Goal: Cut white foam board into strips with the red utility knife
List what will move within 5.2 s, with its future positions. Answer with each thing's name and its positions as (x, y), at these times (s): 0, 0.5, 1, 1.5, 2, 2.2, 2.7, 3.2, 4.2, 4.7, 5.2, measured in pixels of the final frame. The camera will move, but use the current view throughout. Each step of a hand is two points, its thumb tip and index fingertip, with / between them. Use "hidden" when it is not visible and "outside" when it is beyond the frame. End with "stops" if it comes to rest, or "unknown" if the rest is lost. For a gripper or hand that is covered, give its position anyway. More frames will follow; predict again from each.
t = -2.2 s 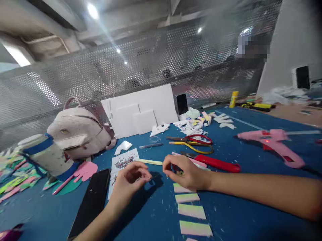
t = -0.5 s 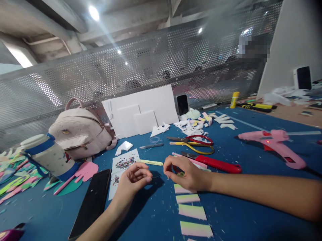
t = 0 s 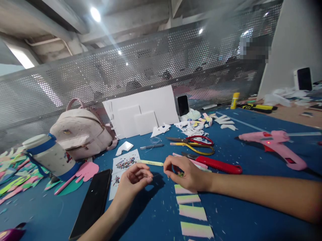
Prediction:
thin clear beading thread: (160, 175) (160, 174) (160, 173) (159, 176) (159, 177) (159, 178) (159, 177) (159, 176) (159, 179) (161, 186) (162, 187)
left hand: (153, 176)/(149, 169) (151, 176)/(147, 169) (152, 176)/(147, 170) (151, 175)/(147, 170) (152, 176)/(147, 170) (151, 175)/(147, 169) (152, 177)/(147, 171) (151, 176)/(147, 170) (153, 178)/(151, 174) (161, 186)/(158, 189) (162, 186)/(162, 189)
right hand: (167, 172)/(167, 174) (166, 172)/(166, 174) (166, 170)/(167, 172) (167, 174)/(168, 176) (169, 175)/(169, 178) (169, 176)/(169, 179) (168, 175)/(168, 176) (168, 173)/(168, 175) (167, 178)/(167, 180) (164, 185)/(163, 186) (165, 185)/(163, 186)

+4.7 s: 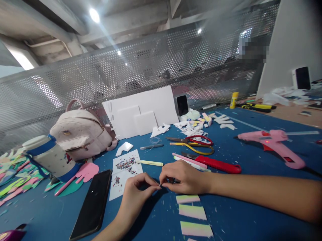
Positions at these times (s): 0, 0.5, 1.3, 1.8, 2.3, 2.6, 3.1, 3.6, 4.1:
thin clear beading thread: (161, 186) (162, 187) (165, 185) (165, 187) (163, 184) (162, 185) (162, 184) (160, 175) (159, 177)
left hand: (160, 186)/(158, 189) (161, 186)/(162, 189) (163, 189)/(171, 195) (161, 192)/(172, 198) (127, 162)/(131, 156) (131, 167)/(133, 169) (131, 165)/(132, 168) (151, 175)/(148, 171) (151, 175)/(146, 167)
right hand: (164, 185)/(163, 186) (164, 185)/(163, 186) (165, 180)/(162, 182) (162, 183)/(162, 183) (162, 181)/(163, 183) (162, 181)/(162, 183) (162, 182)/(162, 184) (164, 173)/(165, 175) (166, 175)/(167, 179)

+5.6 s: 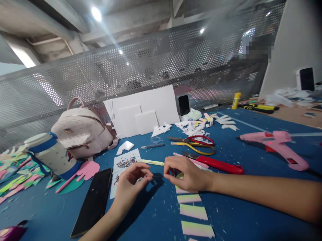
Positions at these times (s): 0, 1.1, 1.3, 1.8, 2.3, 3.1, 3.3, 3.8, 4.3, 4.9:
thin clear beading thread: (159, 177) (161, 180) (162, 183) (163, 183) (166, 183) (162, 179) (163, 179) (163, 179) (162, 176) (163, 171)
left hand: (152, 176)/(150, 169) (153, 179)/(154, 175) (157, 182)/(157, 180) (161, 179)/(156, 177) (166, 188)/(173, 194) (145, 165)/(149, 162) (132, 152)/(133, 152) (135, 151)/(134, 150) (143, 158)/(141, 160) (155, 178)/(152, 171)
right hand: (166, 176)/(169, 178) (166, 179)/(168, 181) (166, 182)/(167, 185) (165, 183)/(165, 185) (168, 180)/(165, 182) (164, 177)/(165, 179) (164, 177)/(164, 180) (164, 178)/(165, 180) (165, 174)/(165, 177) (168, 169)/(169, 171)

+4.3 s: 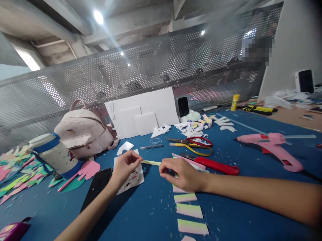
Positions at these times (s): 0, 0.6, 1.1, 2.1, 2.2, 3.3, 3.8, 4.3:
left hand: (142, 158)/(140, 160) (153, 178)/(150, 171) (152, 178)/(150, 169) stops
right hand: (162, 174)/(163, 176) (166, 169)/(167, 171) (165, 168)/(166, 171) (165, 169)/(166, 171) stops

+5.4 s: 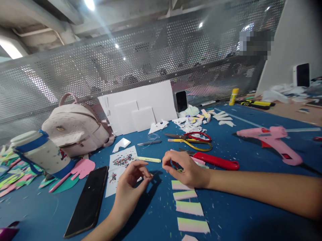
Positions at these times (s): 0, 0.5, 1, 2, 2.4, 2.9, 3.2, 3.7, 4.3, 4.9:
thin clear beading thread: (158, 171) (159, 171) (159, 172) (157, 171) (157, 171) (159, 181) (159, 179) (161, 177) (160, 177) (160, 173)
left hand: (150, 174)/(147, 166) (153, 176)/(148, 163) (153, 176)/(149, 163) (149, 174)/(144, 160) (149, 173)/(144, 160) (158, 177)/(154, 167) (158, 176)/(155, 166) (159, 180)/(160, 173) (158, 183)/(161, 184) (133, 159)/(137, 158)
right hand: (165, 167)/(166, 169) (165, 167)/(166, 170) (164, 167)/(165, 170) (163, 167)/(164, 169) (163, 169)/(164, 171) (160, 182)/(161, 179) (161, 178)/(161, 179) (161, 172)/(161, 174) (160, 173)/(161, 174) (162, 170)/(162, 174)

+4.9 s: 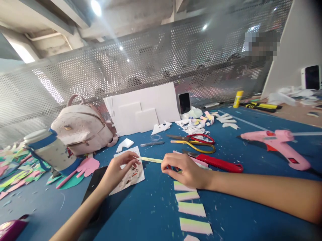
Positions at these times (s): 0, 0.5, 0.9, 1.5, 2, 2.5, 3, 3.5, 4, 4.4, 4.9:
left hand: (137, 159)/(140, 158) (129, 165)/(134, 165) (128, 166)/(134, 165) (123, 160)/(127, 158) (126, 165)/(130, 160) (126, 161)/(129, 154) (149, 171)/(147, 160) (152, 176)/(151, 164) stops

